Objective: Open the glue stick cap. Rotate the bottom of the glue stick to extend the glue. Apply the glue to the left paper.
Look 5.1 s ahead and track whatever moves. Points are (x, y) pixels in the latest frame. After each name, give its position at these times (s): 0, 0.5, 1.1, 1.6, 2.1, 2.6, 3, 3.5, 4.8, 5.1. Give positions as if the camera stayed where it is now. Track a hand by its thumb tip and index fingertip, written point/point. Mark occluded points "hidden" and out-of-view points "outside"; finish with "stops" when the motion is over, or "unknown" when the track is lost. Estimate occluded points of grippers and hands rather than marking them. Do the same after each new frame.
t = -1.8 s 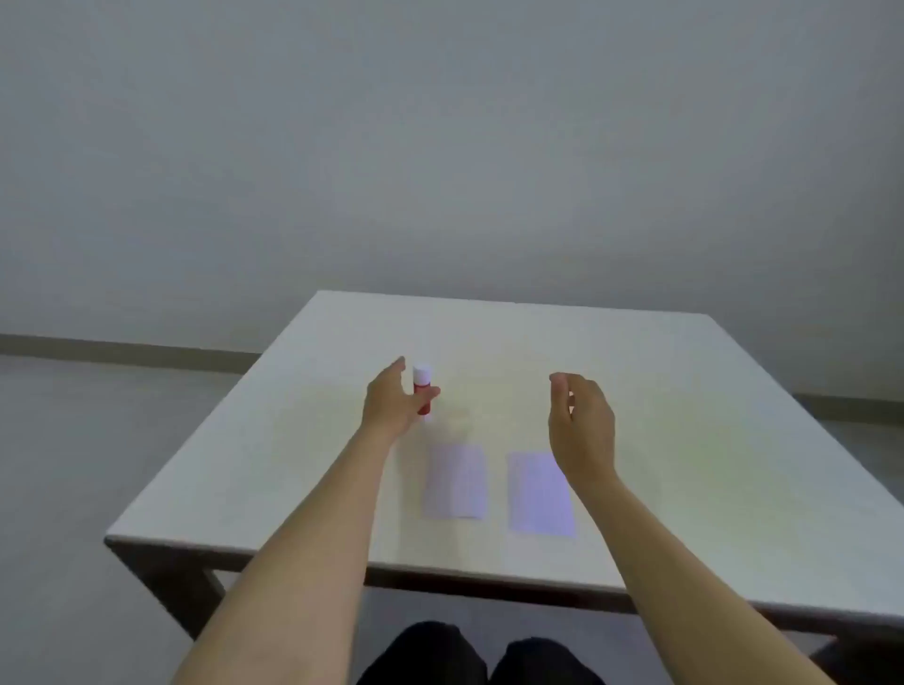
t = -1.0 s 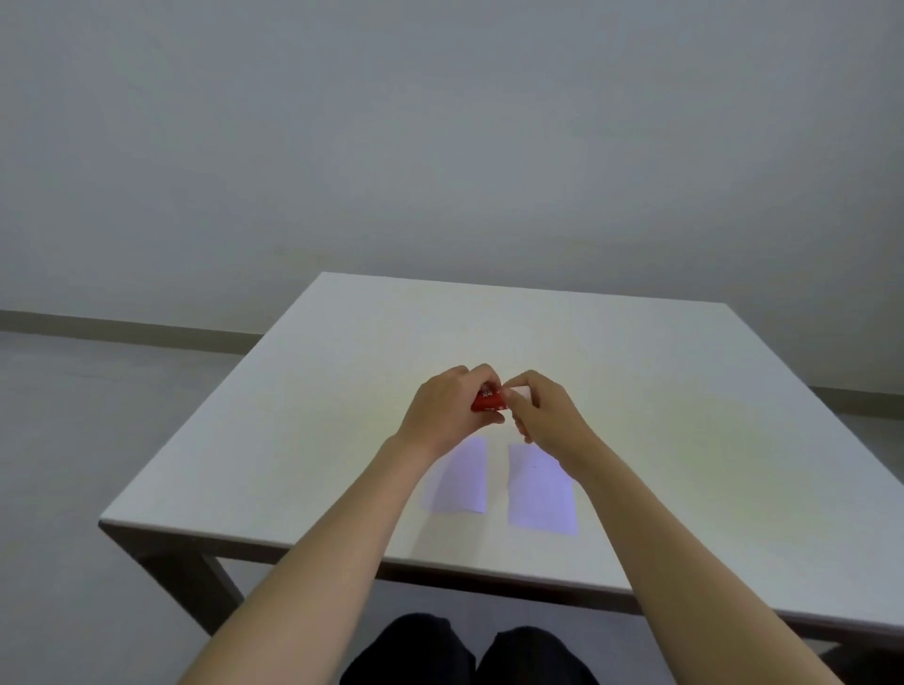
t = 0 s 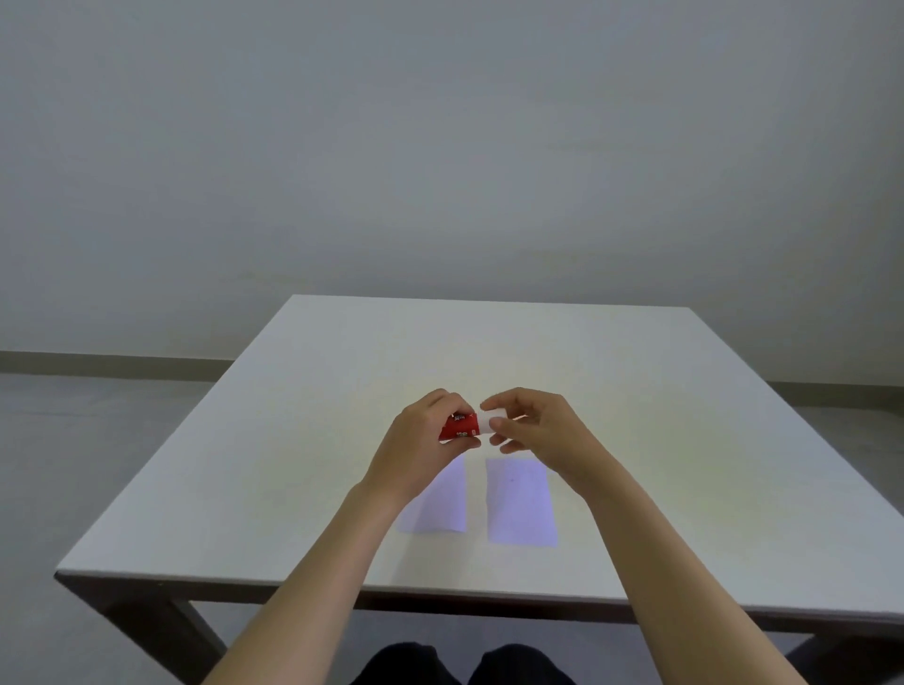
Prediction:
red glue stick: (459, 425) (446, 414) (444, 443) (450, 401) (435, 392) (427, 393) (421, 392) (431, 400) (460, 443) (449, 458)
white glue stick cap: (492, 421) (544, 387) (562, 434) stops
left hand: (477, 438)/(470, 420) (465, 421)/(459, 411) (440, 421)/(450, 416) (442, 383)/(437, 384) (424, 377)/(425, 376) (417, 377)/(419, 375) (407, 377)/(412, 376) (418, 382)/(421, 386) (418, 522)/(416, 443) (416, 523)/(418, 444)
right hand: (492, 418)/(484, 407) (542, 386)/(545, 374) (555, 447)/(569, 404) (471, 415)/(458, 433) (460, 401)/(441, 418) (451, 403)/(435, 427) (439, 405)/(432, 413) (458, 397)/(435, 442) (450, 441)/(446, 440) (431, 456)/(428, 454)

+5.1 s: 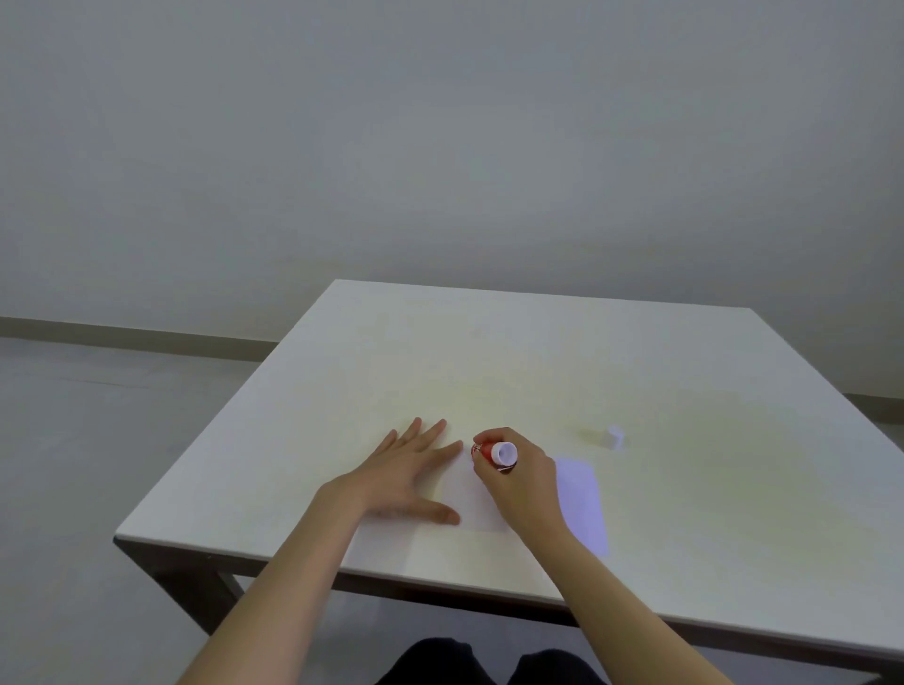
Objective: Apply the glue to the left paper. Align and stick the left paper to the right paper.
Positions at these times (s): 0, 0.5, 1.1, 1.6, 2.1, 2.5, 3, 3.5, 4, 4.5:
red glue stick: (494, 453) (505, 453) (500, 479) (519, 501) (503, 465) (512, 443) (516, 461) (526, 431) (455, 383) (416, 396)
left hand: (457, 517)/(459, 436) (456, 517)/(460, 436) (457, 517)/(459, 435) (457, 517)/(459, 435) (457, 518)/(459, 436) (456, 517)/(458, 436) (456, 519)/(458, 436) (476, 444)/(458, 394) (453, 375)/(457, 367) (417, 387)/(415, 403)
right hand: (477, 450)/(474, 448) (489, 452)/(482, 448) (484, 480)/(478, 480) (502, 506)/(499, 508) (490, 471)/(486, 472) (499, 448)/(495, 448) (505, 468)/(500, 465) (533, 429)/(524, 426) (528, 428)/(526, 422) (467, 521)/(465, 490)

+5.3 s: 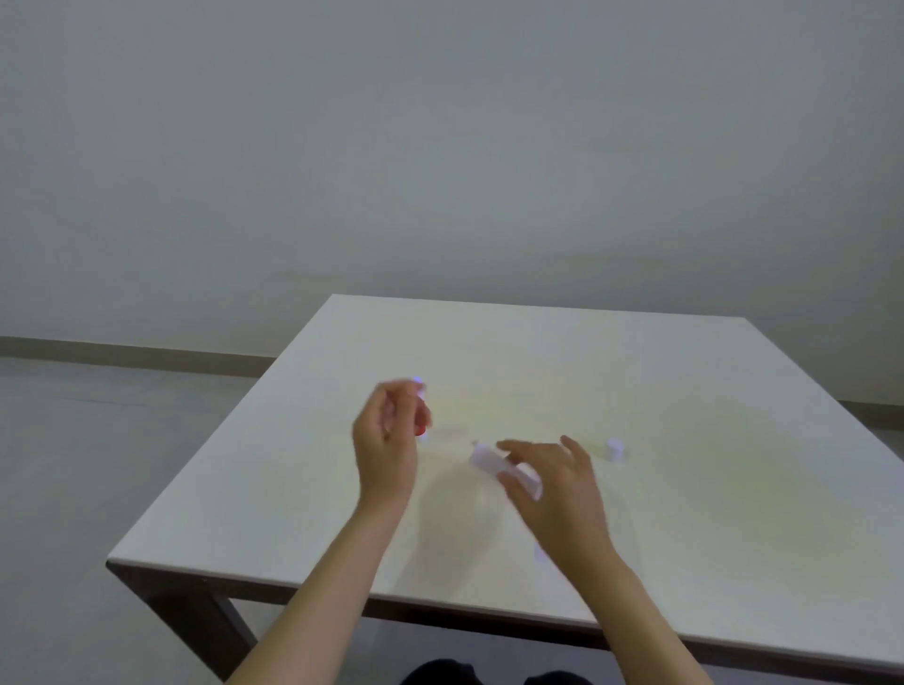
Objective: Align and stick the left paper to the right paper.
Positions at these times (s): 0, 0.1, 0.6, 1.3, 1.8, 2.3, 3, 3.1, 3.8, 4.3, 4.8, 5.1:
small white paper sheet: (504, 470) (519, 425) (564, 413) (571, 454) (572, 503) (573, 508) (570, 515) (570, 515) (569, 516) (514, 511) stops
left hand: (410, 386)/(424, 389) (464, 417)/(482, 440) (554, 448)/(566, 462) (539, 462)/(541, 469) (548, 512)/(541, 516) (546, 517)/(539, 519) (543, 523)/(537, 525) (544, 522)/(536, 521) (557, 548)/(548, 472) (515, 538)/(509, 463) (502, 539)/(498, 463) (499, 540)/(496, 462)
right hand: (504, 469)/(496, 448) (547, 432)/(550, 411) (646, 415)/(607, 429) (604, 466)/(610, 488) (602, 512)/(615, 529) (603, 516)/(610, 531) (601, 523)/(616, 536) (604, 524)/(621, 534) (606, 521)/(617, 527) (544, 516)/(534, 478) (509, 507)/(528, 458) (526, 519)/(537, 467)

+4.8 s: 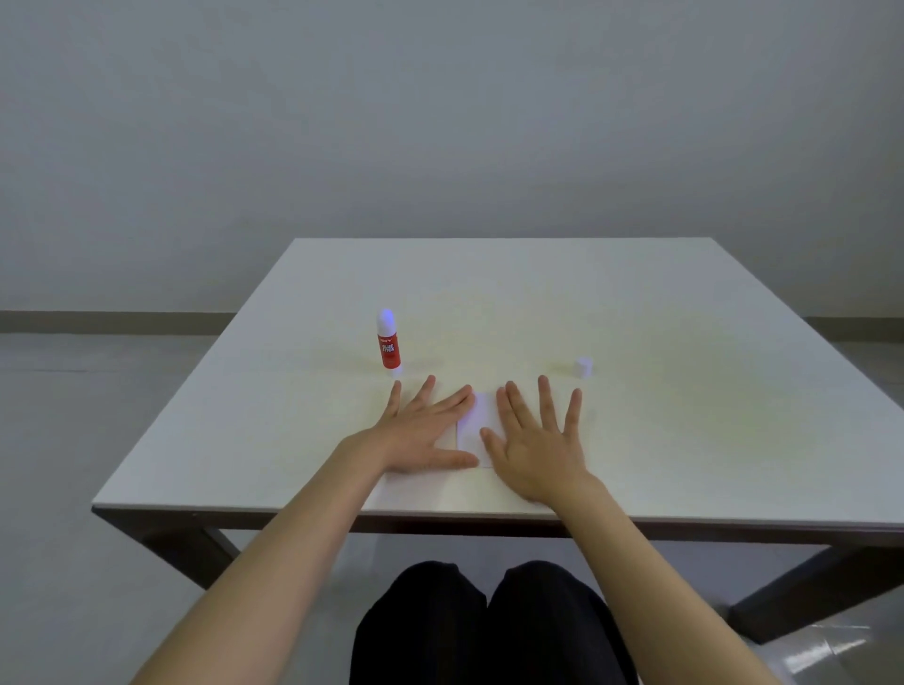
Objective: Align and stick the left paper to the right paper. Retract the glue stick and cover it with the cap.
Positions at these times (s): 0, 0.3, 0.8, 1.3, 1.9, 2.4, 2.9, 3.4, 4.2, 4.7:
red glue stick: (388, 346) (388, 346) (388, 346) (388, 346) (388, 346) (388, 346) (388, 346) (388, 346) (387, 343) (479, 359)
left hand: (479, 455)/(473, 388) (476, 456)/(471, 387) (477, 456)/(470, 388) (477, 458)/(470, 387) (475, 458)/(469, 387) (477, 458)/(469, 387) (476, 459)/(469, 387) (477, 460)/(468, 386) (395, 343)/(395, 349) (486, 350)/(493, 341)
right hand: (485, 426)/(501, 381) (501, 435)/(510, 388) (481, 481)/(490, 423) (476, 469)/(472, 418) (464, 452)/(466, 401) (482, 478)/(478, 424) (497, 486)/(500, 427) (481, 473)/(487, 424) (495, 445)/(494, 424) (491, 387)/(459, 391)

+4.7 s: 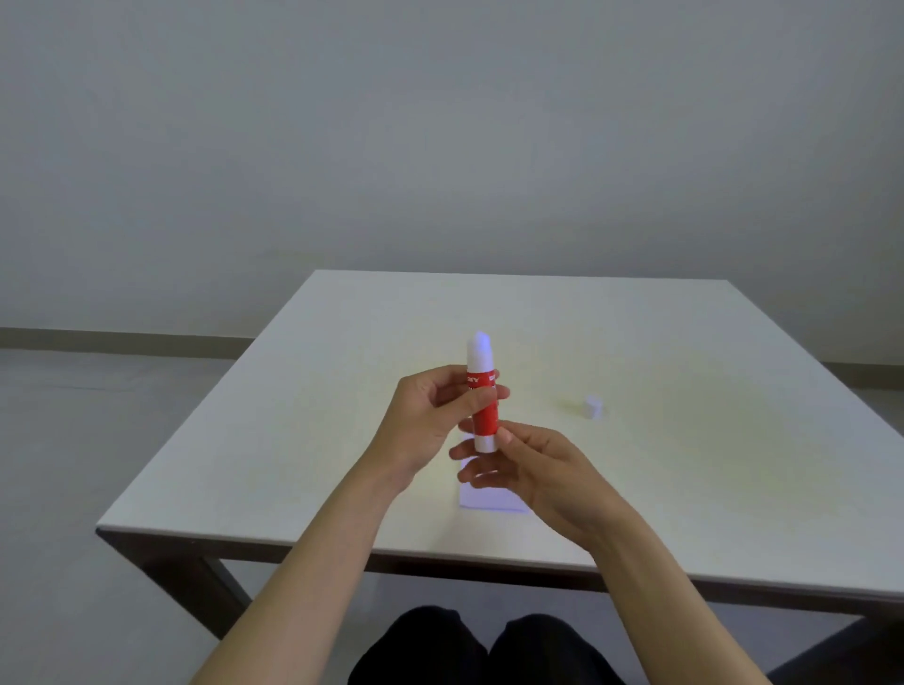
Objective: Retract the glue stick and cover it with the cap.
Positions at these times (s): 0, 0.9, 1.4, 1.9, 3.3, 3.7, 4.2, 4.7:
red glue stick: (483, 397) (493, 401) (490, 406) (481, 406) (448, 433) (459, 444) (458, 445) (428, 393)
white glue stick cap: (593, 407) (593, 407) (593, 407) (593, 407) (493, 425) (489, 438) (488, 440) (426, 361)
left hand: (490, 388)/(498, 379) (508, 399)/(500, 385) (506, 399)/(499, 390) (495, 396)/(491, 386) (471, 439)/(474, 415) (484, 445)/(487, 422) (482, 448)/(482, 421) (436, 390)/(427, 385)
right hand: (494, 426)/(462, 428) (476, 434)/(502, 433) (486, 442)/(480, 446) (491, 440)/(475, 452) (501, 434)/(490, 412) (486, 417)/(498, 444) (484, 418)/(498, 444) (500, 393)/(505, 419)

